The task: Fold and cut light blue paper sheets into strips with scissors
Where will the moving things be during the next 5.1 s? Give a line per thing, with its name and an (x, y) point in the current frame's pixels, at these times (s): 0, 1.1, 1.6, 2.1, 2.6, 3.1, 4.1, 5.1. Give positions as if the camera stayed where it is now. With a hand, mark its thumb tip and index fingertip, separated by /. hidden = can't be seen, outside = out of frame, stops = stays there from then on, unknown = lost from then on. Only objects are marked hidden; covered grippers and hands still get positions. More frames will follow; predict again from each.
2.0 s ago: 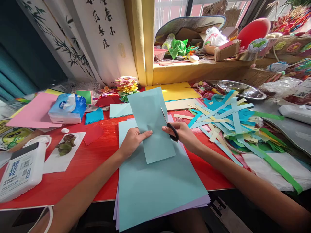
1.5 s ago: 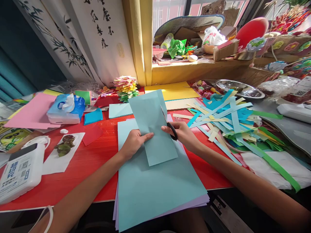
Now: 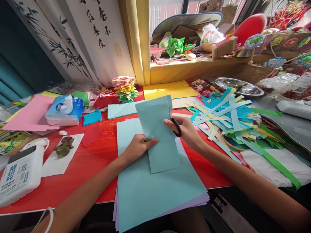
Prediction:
black-handled scissors: (173, 122) (179, 114) (156, 147) (154, 153) stops
light blue paper sheet: (158, 135) (155, 130) (143, 124) (131, 119) (136, 123) (136, 124) stops
light blue paper strips: hidden (174, 130) (174, 130) (172, 119) (167, 117) (168, 122) (212, 85) (214, 111)
left hand: (159, 140)/(160, 142) (155, 135)/(157, 134) unknown
right hand: (166, 122)/(175, 129) (173, 112)/(171, 118) (162, 155)/(150, 134) (176, 117)/(175, 120) (166, 106)/(166, 107) (163, 112)/(167, 107) (214, 84)/(212, 91) (188, 148)/(181, 144)

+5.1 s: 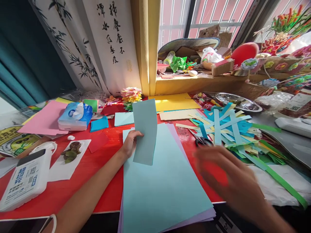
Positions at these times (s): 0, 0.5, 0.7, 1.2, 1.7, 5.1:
light blue paper sheet: (145, 132) (154, 133) (154, 133) (158, 140) (162, 152) (154, 144)
folded light blue paper sheet: hidden hidden hidden (172, 135) (134, 102) (133, 117)
left hand: (143, 133)/(142, 133) (151, 136)/(150, 136) (153, 135)/(152, 131) (157, 139)/(156, 134) (158, 147)/(154, 149) unknown

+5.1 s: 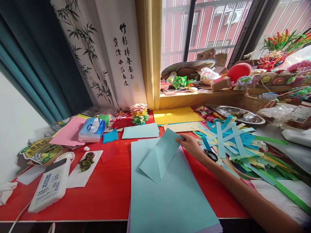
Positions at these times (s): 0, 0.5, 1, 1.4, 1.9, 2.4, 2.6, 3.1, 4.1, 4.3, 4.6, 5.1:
light blue paper sheet: (160, 156) (156, 159) (154, 168) (171, 177) (174, 168) (173, 166) (173, 165) (175, 170) (174, 197) (174, 197) (173, 200) (171, 197)
right hand: (177, 139)/(178, 141) (176, 138)/(174, 138) (172, 140)/(174, 144) (172, 144)/(172, 149) (176, 135)/(166, 137) (176, 135)/(167, 138) (176, 135)/(167, 137) (173, 138)/(163, 142) (166, 151)/(158, 141) (164, 163)/(158, 148) (164, 184)/(156, 165) (163, 180)/(159, 167)

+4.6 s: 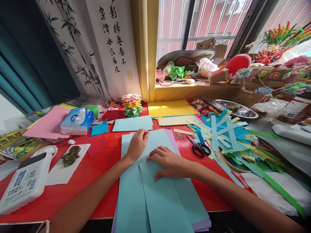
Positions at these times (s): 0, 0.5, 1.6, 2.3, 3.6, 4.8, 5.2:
light blue paper sheet: (164, 198) (162, 195) (160, 190) (165, 196) (166, 192) (167, 172) (168, 172)
left hand: (148, 134)/(150, 135) (150, 138)/(152, 138) (158, 148)/(159, 139) (160, 152)/(161, 153) (158, 151)/(159, 154) (148, 138)/(149, 140) (144, 142)/(143, 143)
right hand: (155, 180)/(147, 159) (155, 175)/(150, 161) (166, 146)/(164, 149) (164, 151)/(162, 154) (161, 152)/(159, 155) (158, 148)/(154, 139) (159, 146)/(155, 139)

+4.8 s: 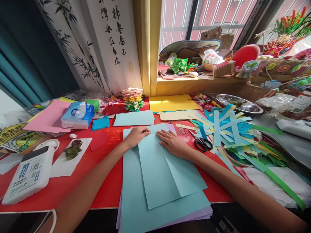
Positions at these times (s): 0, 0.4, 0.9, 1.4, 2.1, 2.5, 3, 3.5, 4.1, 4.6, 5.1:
light blue paper sheet: (169, 166) (171, 165) (171, 165) (168, 156) (169, 155) (168, 155) (165, 152) (166, 152) (161, 146) (158, 147) (158, 147)
left hand: (150, 132)/(151, 134) (146, 137)/(144, 138) (147, 139)/(144, 140) (145, 129)/(143, 129) (146, 137)/(146, 130) (145, 136)/(147, 130) (146, 138)/(148, 128) (146, 139)/(150, 131) (146, 133)/(149, 127) (148, 141)/(147, 141) (148, 141)/(147, 142)

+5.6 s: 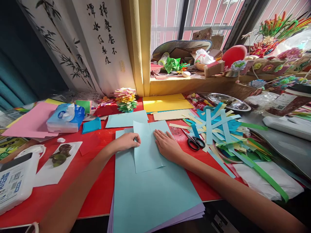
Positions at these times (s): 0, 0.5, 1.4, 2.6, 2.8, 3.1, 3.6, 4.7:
light blue paper sheet: (150, 146) (150, 148) (144, 141) (140, 143) (139, 145) (137, 146) (140, 151) (136, 149)
light blue paper half-sheet: (161, 130) (161, 131) (162, 133) (162, 135) (162, 136) (162, 137) (163, 139) (148, 142)
left hand: (141, 144)/(140, 144) (141, 147)/(140, 147) (137, 145)/(136, 143) (133, 150)/(134, 147) (132, 151)/(133, 149) (128, 152)/(130, 151) (135, 150)/(134, 153) (133, 141)/(129, 135)

